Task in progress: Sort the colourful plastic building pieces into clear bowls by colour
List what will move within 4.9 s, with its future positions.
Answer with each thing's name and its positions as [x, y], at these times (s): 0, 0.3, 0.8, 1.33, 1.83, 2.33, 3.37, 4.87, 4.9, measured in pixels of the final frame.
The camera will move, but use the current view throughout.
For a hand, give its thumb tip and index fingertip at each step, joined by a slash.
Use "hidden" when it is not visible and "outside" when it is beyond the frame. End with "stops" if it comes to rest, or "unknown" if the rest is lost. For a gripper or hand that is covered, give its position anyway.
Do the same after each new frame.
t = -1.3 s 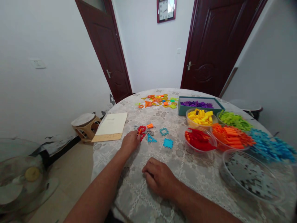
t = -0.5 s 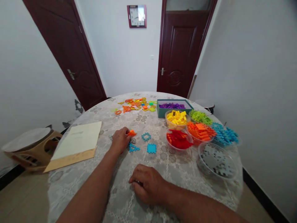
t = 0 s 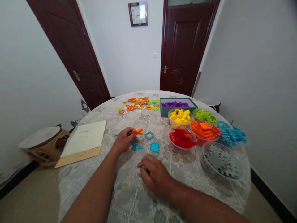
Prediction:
orange building piece: [138, 131] [146, 144] [147, 151] [147, 154] [177, 113] [181, 114] stops
blue square frame piece: [149, 136] [149, 136] [149, 136] [149, 136] [149, 136] [149, 136] hidden [147, 147] [146, 148]
blue triangle piece: [136, 147] [136, 147] [136, 147] [136, 147] [136, 147] [136, 147] [138, 147] [149, 168] [149, 168]
red square lattice piece: [124, 138] [124, 138] [124, 138] [124, 138] [124, 138] [124, 138] [124, 138] [126, 161] [126, 161]
left hand: [136, 135]/[136, 134] [144, 147]/[143, 146] [143, 158]/[145, 154] [126, 147]/[129, 144] [117, 145]/[121, 141] [116, 145]/[119, 142] [116, 152]/[121, 148] [125, 154]/[130, 147] [125, 153]/[130, 145]
right hand: [144, 171]/[137, 168] [151, 153]/[153, 138] [147, 153]/[145, 147] [146, 157]/[144, 154] [176, 115]/[172, 113] [174, 115]/[170, 113] [131, 137]/[135, 129] [150, 152]/[149, 150] [150, 152]/[149, 150]

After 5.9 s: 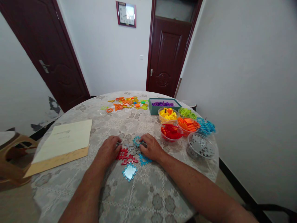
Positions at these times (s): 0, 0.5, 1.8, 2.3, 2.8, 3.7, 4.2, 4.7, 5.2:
blue square frame piece: [137, 141] [137, 141] [181, 116] [205, 117] hidden hidden hidden hidden hidden
grey square piece: [122, 142] [119, 142] [110, 144] [108, 145] [106, 148] [129, 156] [192, 136] [197, 143] hidden
left hand: [119, 146]/[120, 145] [118, 146]/[122, 135] [109, 140]/[106, 135] [108, 139]/[106, 135] [111, 141]/[108, 136] [128, 151]/[126, 151] [122, 144]/[119, 144] [119, 145]/[117, 144] [124, 159]/[125, 149]
right hand: [142, 146]/[139, 143] [143, 146]/[140, 137] [186, 122]/[182, 116] [208, 119]/[205, 116] [204, 123]/[198, 120] [137, 157]/[133, 155] [194, 134]/[191, 130] [204, 142]/[202, 139] [162, 156]/[160, 152]

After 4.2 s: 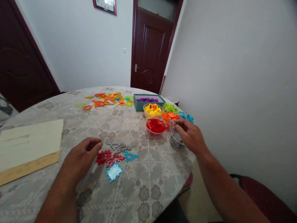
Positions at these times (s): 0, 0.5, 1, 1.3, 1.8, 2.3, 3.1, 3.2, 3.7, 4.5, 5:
blue triangle piece: [130, 157] [130, 157] [130, 157] [130, 157] [153, 138] [186, 110] hidden hidden hidden hidden hidden
red square lattice piece: [104, 157] [104, 157] [105, 156] [107, 156] [104, 155] [103, 149] [102, 148] [103, 149] [111, 156] [159, 126] hidden
red triangle piece: [116, 160] [116, 160] [116, 160] [116, 160] [116, 160] [116, 160] [116, 160] [116, 160] [115, 159] [115, 157] [117, 150]
grey square piece: [174, 126] [181, 132] hidden hidden hidden hidden hidden hidden hidden hidden hidden
left hand: [103, 144]/[100, 143] [100, 144]/[98, 143] [106, 159]/[107, 148] [106, 160]/[106, 156] [107, 157]/[106, 152] [102, 149]/[103, 144] [102, 149]/[104, 143] [102, 149]/[105, 142] [111, 153]/[114, 150] [112, 163]/[112, 160] [113, 156]/[115, 153]
right hand: [176, 126]/[174, 123] [185, 133]/[183, 131] [148, 150]/[145, 146] [131, 161]/[132, 157] [156, 141]/[152, 136] [188, 110]/[185, 108] [156, 146]/[150, 146] [142, 155]/[136, 154] [119, 155]/[118, 150] [164, 126]/[161, 127] [144, 148]/[140, 146]

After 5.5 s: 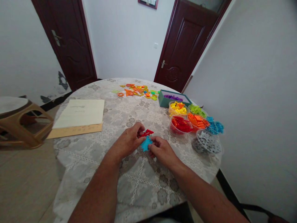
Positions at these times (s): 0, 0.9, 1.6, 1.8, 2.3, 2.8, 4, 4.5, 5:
solid blue square piece: [146, 144] [179, 148] [216, 120] [213, 119] hidden hidden hidden hidden hidden
red triangle piece: [147, 133] [145, 131] [144, 130] [142, 131] [150, 135] [182, 125] hidden hidden hidden
grey lattice piece: [145, 134] [145, 134] [145, 134] [145, 134] [145, 134] [145, 134] [139, 133] [143, 138] [201, 132]
grey triangle piece: [150, 136] [150, 136] [150, 136] [150, 136] [150, 136] [150, 136] hidden [137, 138] [137, 136]
left hand: [144, 138]/[144, 134] [143, 132]/[143, 134] [141, 132]/[141, 131] [140, 132]/[141, 129] [144, 136]/[147, 127] [145, 136]/[147, 132] [133, 136]/[138, 129] [133, 140]/[135, 137] [135, 139]/[138, 138]
right hand: [148, 146]/[146, 143] [183, 148]/[177, 145] [221, 121]/[217, 118] [222, 122]/[217, 119] [171, 142]/[167, 136] [185, 127]/[182, 124] [143, 138]/[141, 133] [145, 144]/[144, 136] [201, 134]/[201, 130]

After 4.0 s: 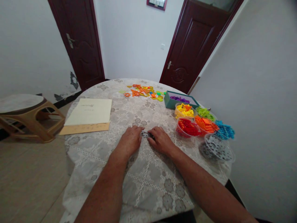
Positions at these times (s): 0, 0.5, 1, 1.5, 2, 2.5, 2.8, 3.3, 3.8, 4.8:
grey lattice piece: [145, 134] [149, 139] [211, 137] [219, 142] hidden hidden hidden hidden hidden hidden
grey triangle piece: hidden [143, 139] [143, 136] [151, 135] [165, 145] [147, 126] [147, 126] [146, 125] stops
left hand: [139, 136]/[144, 130] [139, 141]/[141, 138] [141, 140]/[144, 139] [149, 136]/[148, 135] [162, 145]/[161, 147] [145, 127]/[146, 127] [146, 129]/[147, 127] [146, 128]/[146, 123] stops
right hand: [149, 138]/[147, 134] [151, 145]/[150, 137] [211, 138]/[212, 134] [229, 145]/[223, 141] [181, 166]/[176, 153] [180, 160]/[176, 160] [177, 166]/[174, 167] [174, 174]/[172, 174] [167, 166]/[170, 170] [179, 161]/[176, 163]

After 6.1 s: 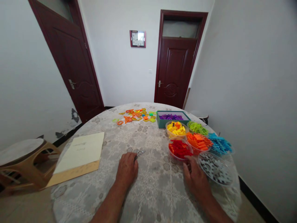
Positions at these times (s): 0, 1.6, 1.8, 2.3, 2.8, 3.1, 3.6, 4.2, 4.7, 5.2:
clear plastic bowl: [180, 150] [140, 144] [144, 142] [157, 132] [180, 151] [180, 154] stops
heap of red building pieces: [180, 149] [137, 148] [137, 148] [140, 149] [145, 149] [146, 150] [146, 148] [145, 148] [145, 148] [143, 150]
right hand: [186, 165]/[185, 158] [149, 150]/[147, 151] [152, 150]/[151, 150] [166, 138]/[165, 138] [179, 153]/[180, 150] [164, 165]/[160, 157] [159, 174]/[152, 167] [150, 176]/[145, 166] [151, 176]/[149, 166] [153, 177]/[147, 173]

